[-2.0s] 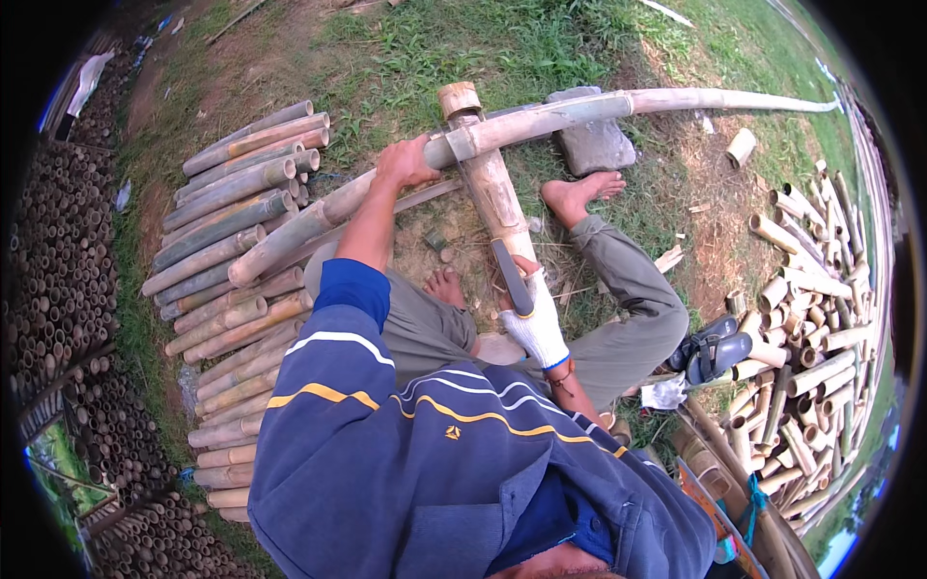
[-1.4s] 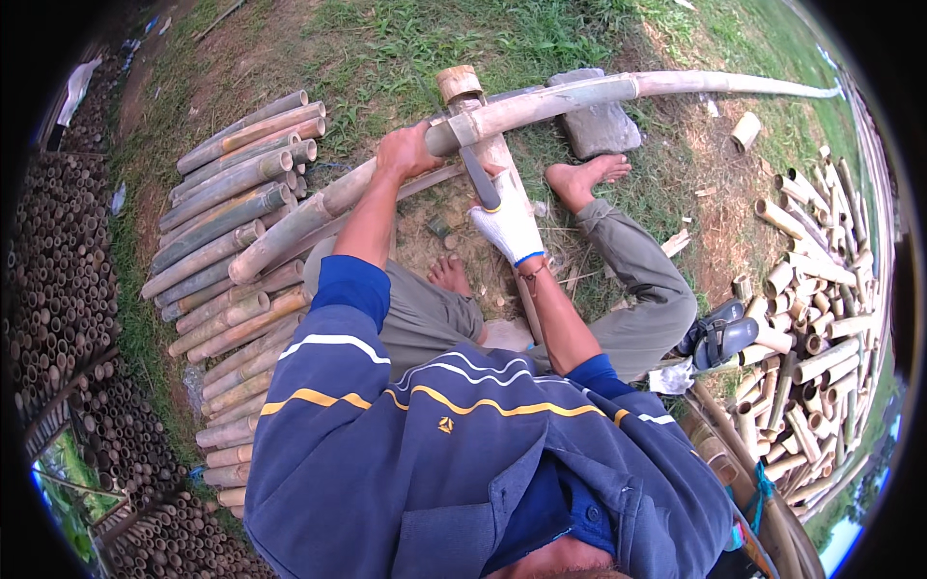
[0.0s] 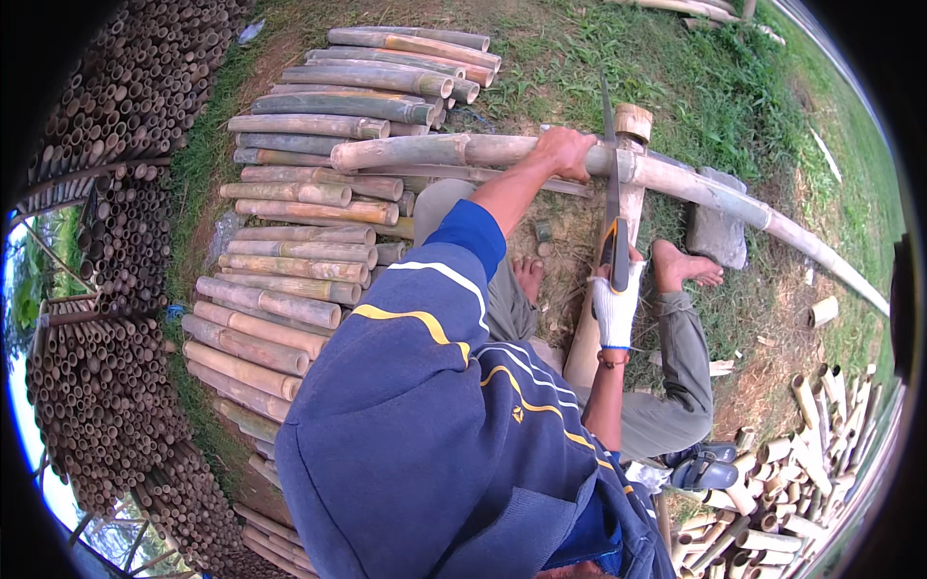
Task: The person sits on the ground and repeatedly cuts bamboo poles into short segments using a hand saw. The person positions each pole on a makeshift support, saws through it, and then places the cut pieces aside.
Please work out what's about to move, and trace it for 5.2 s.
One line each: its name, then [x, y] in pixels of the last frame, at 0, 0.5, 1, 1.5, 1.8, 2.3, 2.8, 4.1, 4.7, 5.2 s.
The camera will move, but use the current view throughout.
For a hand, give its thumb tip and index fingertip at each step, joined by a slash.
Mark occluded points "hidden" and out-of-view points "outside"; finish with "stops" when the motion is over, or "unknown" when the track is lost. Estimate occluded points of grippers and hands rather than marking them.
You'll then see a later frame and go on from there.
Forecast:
hand saw with black and orange handle: [614, 195] [622, 167] [601, 278] [595, 300] [611, 213] [599, 294] [607, 272] [595, 263] [608, 257] [614, 178]
long bamboo pole: [710, 194] [727, 206] [722, 202] [731, 202] [745, 215] [733, 206] [725, 201] [751, 210] stops
left hand: [585, 177]/[584, 144] [592, 181]/[593, 148] [582, 183]/[583, 149] [582, 179]/[583, 145] [590, 180]/[589, 147] [577, 181]/[578, 146] [574, 177]/[573, 143] [560, 175]/[565, 143] [581, 182]/[584, 148] [581, 180]/[585, 145]
right hand: [601, 271]/[622, 242] [613, 234]/[629, 209] [581, 344]/[607, 317] [569, 378]/[594, 348] [586, 271]/[615, 245] [572, 382]/[602, 348] [574, 352]/[605, 323] [561, 336]/[596, 304] [586, 328]/[616, 300] [593, 239]/[616, 218]

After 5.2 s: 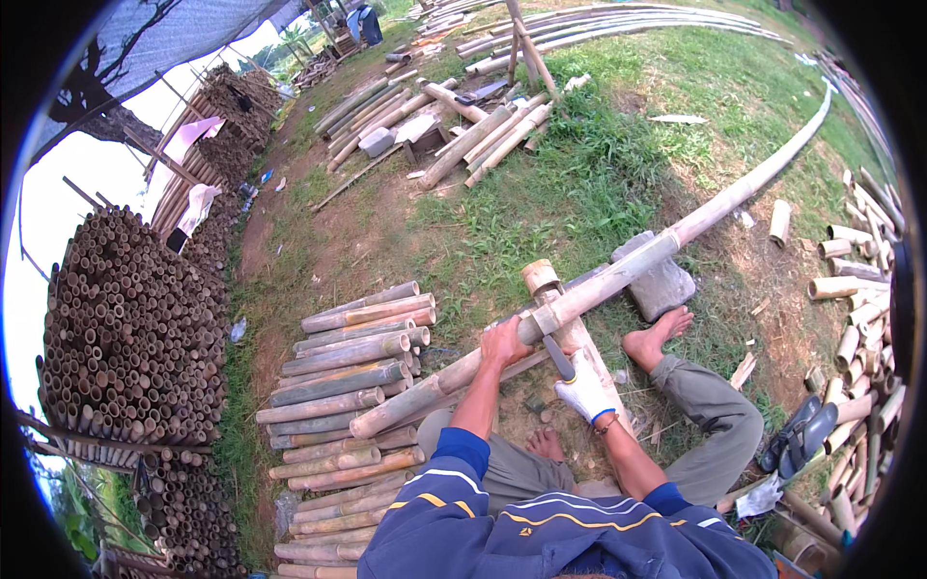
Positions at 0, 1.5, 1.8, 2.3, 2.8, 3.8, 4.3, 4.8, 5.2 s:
hand saw with black and orange handle: [543, 333] [587, 416] [574, 390] [555, 376] [569, 377] [568, 382] [566, 382] [576, 415] [636, 332]
long bamboo pole: [649, 255] [661, 262] [669, 259] stops
short cut bamboo segment: hidden hidden hidden [476, 382] [324, 434] outside outside outside outside
left hand: [531, 349]/[517, 322] [541, 365]/[531, 337] [544, 372]/[536, 343] [532, 355]/[515, 320] [313, 339]/[270, 323] outside outside [353, 499]/[345, 483] [511, 311]/[500, 290]
right hand: [560, 385]/[566, 357] [605, 485]/[612, 452] [592, 447]/[598, 420] [579, 455]/[585, 431] [584, 467]/[582, 443] [595, 463]/[593, 440] [593, 467]/[592, 442] [589, 468]/[580, 446] [670, 442]/[673, 419]

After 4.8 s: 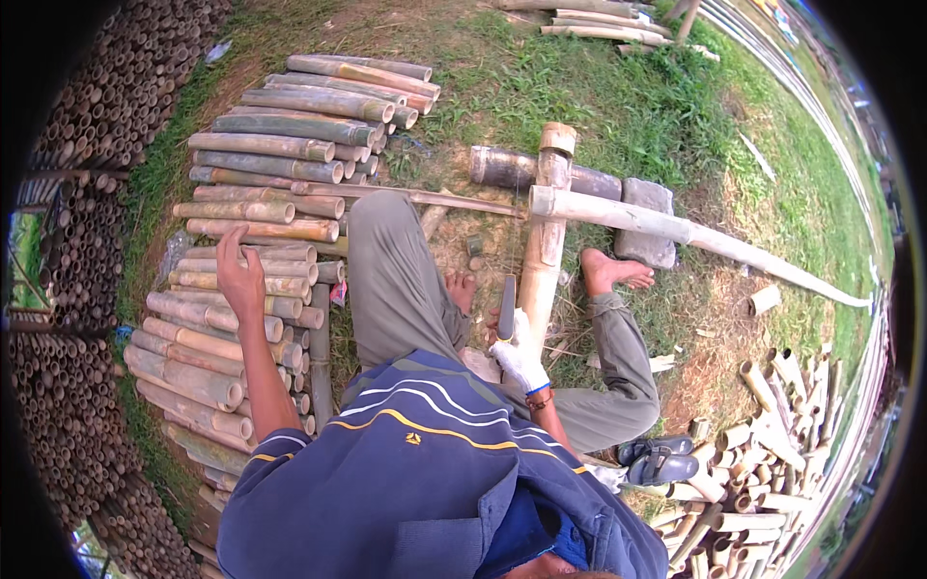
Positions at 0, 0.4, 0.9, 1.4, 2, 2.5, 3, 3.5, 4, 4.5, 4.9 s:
hand saw with black and orange handle: [510, 282] [628, 253] [676, 429] [698, 416] [690, 410] [691, 408] [691, 395] [697, 395] [696, 393] [679, 402] [686, 404]
long bamboo pole: [675, 227] [675, 227] [688, 236] [687, 234] [678, 228] [696, 245] [672, 229] [684, 241] [688, 237] [596, 215] [596, 215]
left hand: [247, 250]/[248, 227] [525, 145]/[529, 121] [542, 226]/[546, 193] [529, 218]/[542, 185] [432, 201]/[443, 169] [483, 215]/[498, 171] [503, 215]/[512, 187] [401, 212]/[411, 186] [452, 208]/[465, 181] [458, 240]/[464, 232] [453, 212]/[454, 205]
right hand: [491, 340]/[495, 313] [590, 371]/[602, 353] [667, 429]/[676, 428] [670, 409]/[676, 410] [660, 402]/[669, 406] [653, 395]/[668, 397] [650, 377]/[667, 379] [655, 389]/[673, 392] [654, 387]/[669, 388] [667, 401]/[673, 401] [668, 401]/[678, 399]

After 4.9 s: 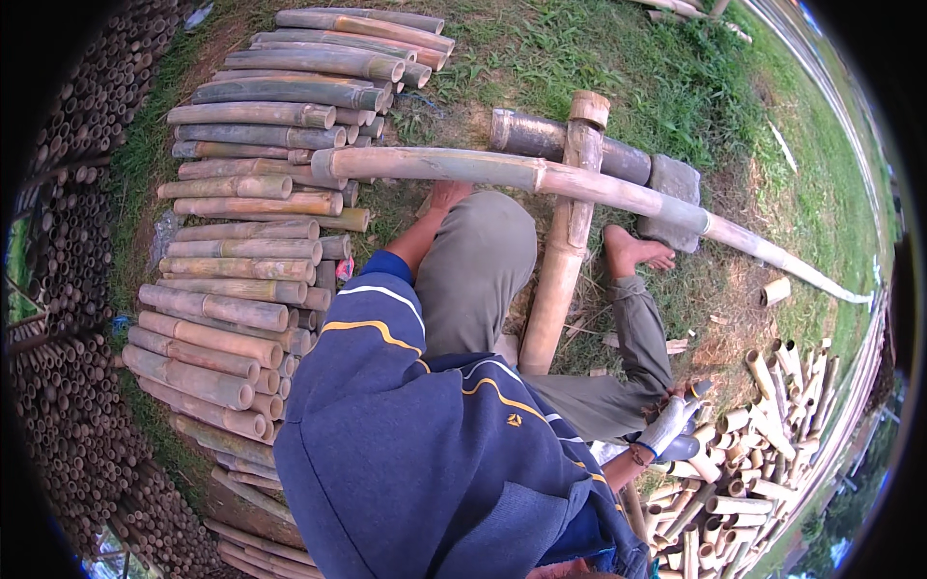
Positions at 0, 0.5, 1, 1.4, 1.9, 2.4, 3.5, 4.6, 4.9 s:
long bamboo pole: [637, 200] [637, 200] [637, 200] [637, 200] [637, 200] [637, 200] [637, 200] [658, 208] [677, 212]
thin bamboo measuring stick: hidden [388, 187] [382, 186] [405, 216] [423, 239] [400, 224] [436, 161] [449, 157] [468, 155]
left hand: [466, 178]/[466, 170] [458, 210]/[458, 206] [462, 216]/[459, 207] [459, 244]/[460, 229] [466, 276]/[469, 263] [417, 243]/[414, 234] [487, 184]/[487, 160] [509, 173]/[515, 145] [543, 199]/[557, 158]
right hand: [680, 387]/[689, 385] [681, 387]/[676, 391] [676, 381]/[691, 378] [675, 382]/[686, 379] [676, 380]/[687, 376] [680, 379]/[684, 378] [666, 375]/[689, 369] [656, 379]/[675, 375] [657, 379]/[673, 377]

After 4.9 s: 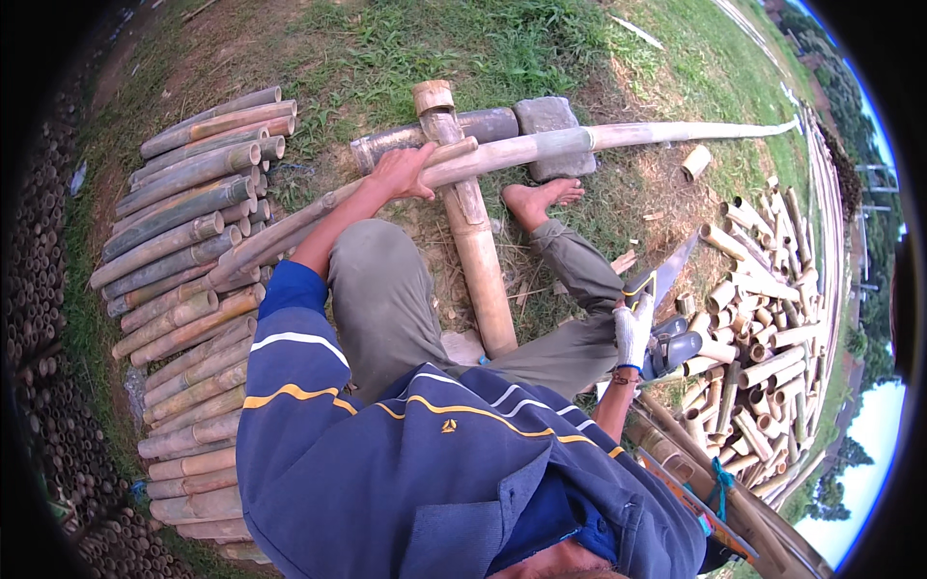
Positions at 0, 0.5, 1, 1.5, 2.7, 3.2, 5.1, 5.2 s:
hand saw with black and orange handle: [663, 275] [657, 267] [621, 239] [486, 188] [450, 162] [474, 264] [477, 280] [459, 188]
long bamboo pole: [558, 143] [555, 148] [521, 154] [539, 151] [540, 153] [535, 152] [539, 155] [545, 160]
thin bamboo measuring stick: [348, 193] [334, 205] [291, 223] [348, 188] [312, 210] [313, 213] [315, 224] hidden
left hand: [434, 196]/[429, 154] [414, 200]/[414, 164] [415, 182]/[404, 170] [408, 210]/[405, 169] [423, 204]/[413, 162] [420, 205]/[409, 166] [408, 209]/[396, 183] [416, 210]/[404, 180]
right hand: [622, 301]/[637, 292] [633, 304]/[641, 296] [597, 312]/[613, 289] [509, 270]/[504, 254] [461, 239]/[470, 199] [490, 329]/[500, 294] [489, 368]/[504, 330] [463, 270]/[479, 235]

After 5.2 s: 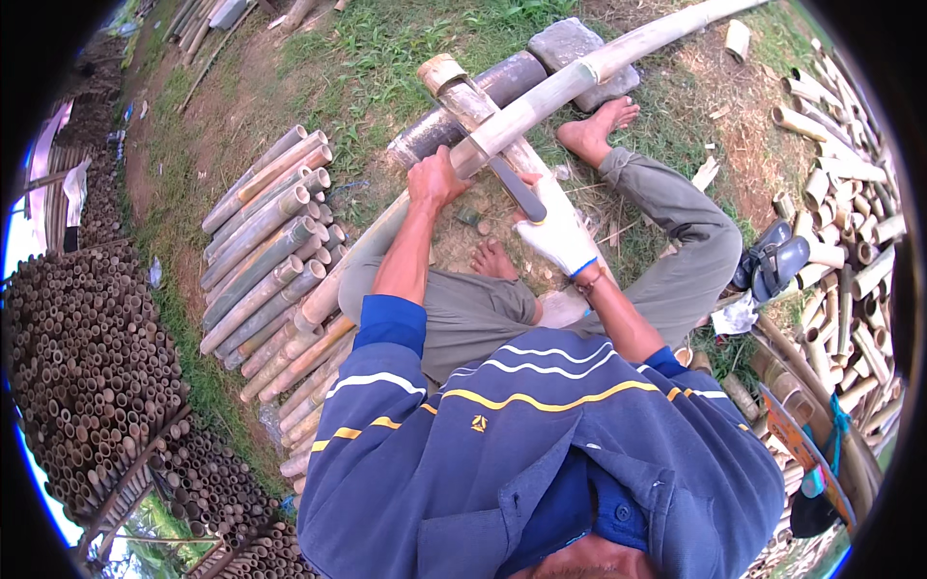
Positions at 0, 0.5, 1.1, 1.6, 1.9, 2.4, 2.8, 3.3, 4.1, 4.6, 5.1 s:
hand saw with black and orange handle: [485, 152] [544, 240] [553, 253] [505, 189] [517, 196] [567, 261] [476, 147] [466, 121] [470, 137] [489, 160] [552, 240]
right hand: [523, 229]/[525, 190] [583, 315]/[581, 275] [589, 328]/[590, 283] [544, 255]/[542, 214] [555, 263]/[551, 224] [598, 324]/[599, 289] [520, 207]/[515, 171] [501, 181]/[499, 149] [511, 196]/[507, 161] [534, 224]/[528, 188] [588, 315]/[588, 275]

